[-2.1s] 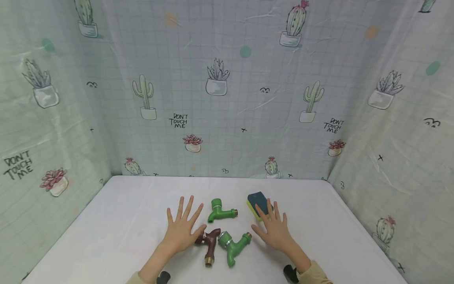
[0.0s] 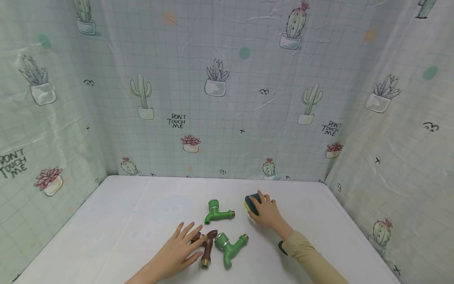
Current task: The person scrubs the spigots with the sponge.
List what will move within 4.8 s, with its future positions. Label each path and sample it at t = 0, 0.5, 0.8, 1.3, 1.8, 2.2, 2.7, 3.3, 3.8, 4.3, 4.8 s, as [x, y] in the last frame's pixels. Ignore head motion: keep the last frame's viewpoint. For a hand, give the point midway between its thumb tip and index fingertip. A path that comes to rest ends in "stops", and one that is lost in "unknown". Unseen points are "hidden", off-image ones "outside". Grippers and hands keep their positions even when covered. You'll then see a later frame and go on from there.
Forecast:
blue and yellow sponge: [254, 205] [254, 204] [254, 204] [257, 204] [266, 212] [271, 222] [275, 228] [275, 231] [274, 233] [272, 231] [266, 227]
green spigot with chrome cap: [231, 248] [231, 248] [231, 248] [231, 248] [231, 248] [231, 248] [231, 248] [234, 249] [236, 248] [233, 238] [231, 231]
left hand: [203, 246] [204, 245] [204, 245] [205, 245] [211, 246] [213, 246] [222, 244] [234, 249] [234, 253] [233, 242] [229, 229]
right hand: [248, 205] [247, 203] [247, 203] [251, 203] [261, 211] [265, 222] [268, 229] [267, 233] [267, 235] [265, 233] [257, 228]

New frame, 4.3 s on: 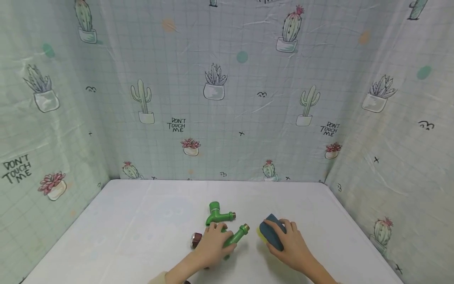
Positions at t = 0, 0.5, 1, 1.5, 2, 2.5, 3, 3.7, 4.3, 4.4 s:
blue and yellow sponge: [272, 231] [265, 227] [247, 225] [242, 237] [240, 225] [247, 229] [241, 235] [238, 239] [243, 232] [239, 238]
green spigot with chrome cap: [233, 239] [231, 231] [233, 236] [226, 232] [229, 238] [225, 234] [222, 231] stops
left hand: [233, 243] [229, 230] [228, 229] [219, 216] [220, 217] [216, 216] [212, 214] [211, 215] [214, 216] [215, 218]
right hand: [264, 233] [256, 228] [240, 227] [234, 244] [232, 230] [238, 234] [233, 243] [231, 252] [235, 241] [232, 247]

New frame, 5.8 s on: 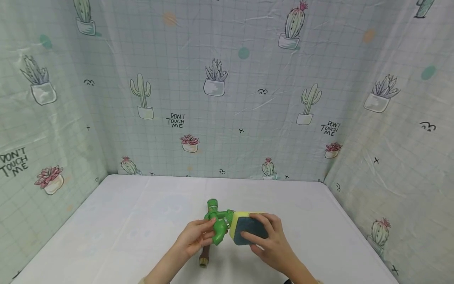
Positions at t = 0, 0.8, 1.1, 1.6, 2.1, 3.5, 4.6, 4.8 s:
blue and yellow sponge: [249, 228] [245, 222] [243, 226] [242, 230] [250, 224] [239, 234] [240, 233] [250, 224]
green spigot with chrome cap: [220, 227] [227, 234] [226, 234] [222, 241] [228, 238] [218, 228] stops
left hand: [213, 220] [224, 231] [223, 224] [227, 228] [226, 234] [216, 215] stops
right hand: [244, 242] [240, 231] [237, 235] [235, 239] [243, 232] [233, 242] [233, 241] [243, 232]

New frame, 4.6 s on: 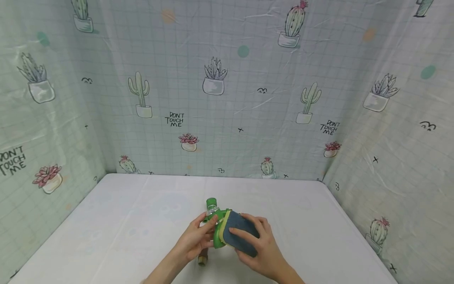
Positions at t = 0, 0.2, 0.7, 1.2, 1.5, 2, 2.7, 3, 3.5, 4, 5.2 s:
blue and yellow sponge: [239, 232] [249, 223] [242, 235] [251, 228] [245, 230] [250, 231] [255, 223] [257, 222] [260, 222] [255, 227] [248, 228]
green spigot with chrome cap: [217, 231] [219, 230] [217, 225] [218, 230] [219, 236] [217, 232] [222, 242] [222, 242] [220, 239] [220, 231] [231, 250]
left hand: [215, 214] [214, 215] [212, 213] [214, 217] [219, 223] [214, 218] [220, 227] [219, 226] [216, 225] [214, 220] [231, 241]
right hand: [232, 240] [242, 232] [238, 248] [244, 239] [240, 238] [245, 243] [250, 231] [251, 231] [253, 229] [249, 239] [243, 238]

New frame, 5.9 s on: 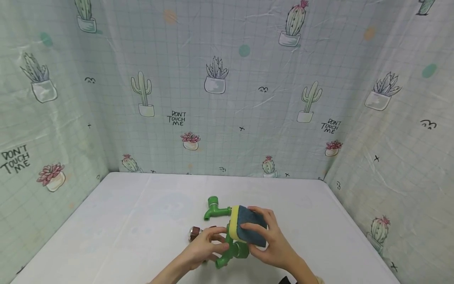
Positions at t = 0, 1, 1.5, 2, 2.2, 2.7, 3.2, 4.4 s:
green spigot with chrome cap: [232, 248] [221, 230] [221, 240] [219, 231] [217, 227] [218, 234] [218, 226] [216, 228]
left hand: [231, 239] [219, 222] [220, 233] [217, 223] [214, 218] [217, 227] [210, 218] [219, 230]
right hand: [243, 236] [243, 244] [241, 239] [237, 243] [237, 248] [237, 236] [241, 246] [235, 238]

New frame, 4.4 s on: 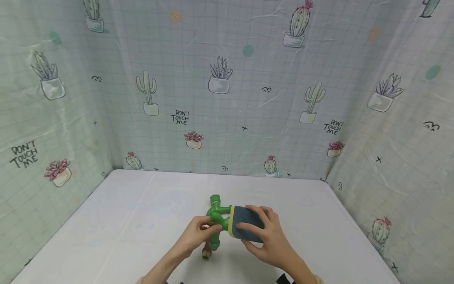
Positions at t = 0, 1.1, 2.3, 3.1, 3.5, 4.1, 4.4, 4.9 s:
blue and yellow sponge: [246, 223] [247, 225] [250, 226] [249, 226] [255, 222] [263, 225] [266, 227] [267, 227]
green spigot with chrome cap: [219, 225] [220, 228] [227, 239] [227, 240] [226, 239] [207, 222] [198, 224] [185, 214]
left hand: [221, 227] [222, 226] [229, 234] [229, 237] [227, 236] [201, 219] [192, 212] [181, 204]
right hand: [237, 235] [237, 235] [241, 238] [243, 234] [248, 231] [256, 232] [260, 234] [260, 234]

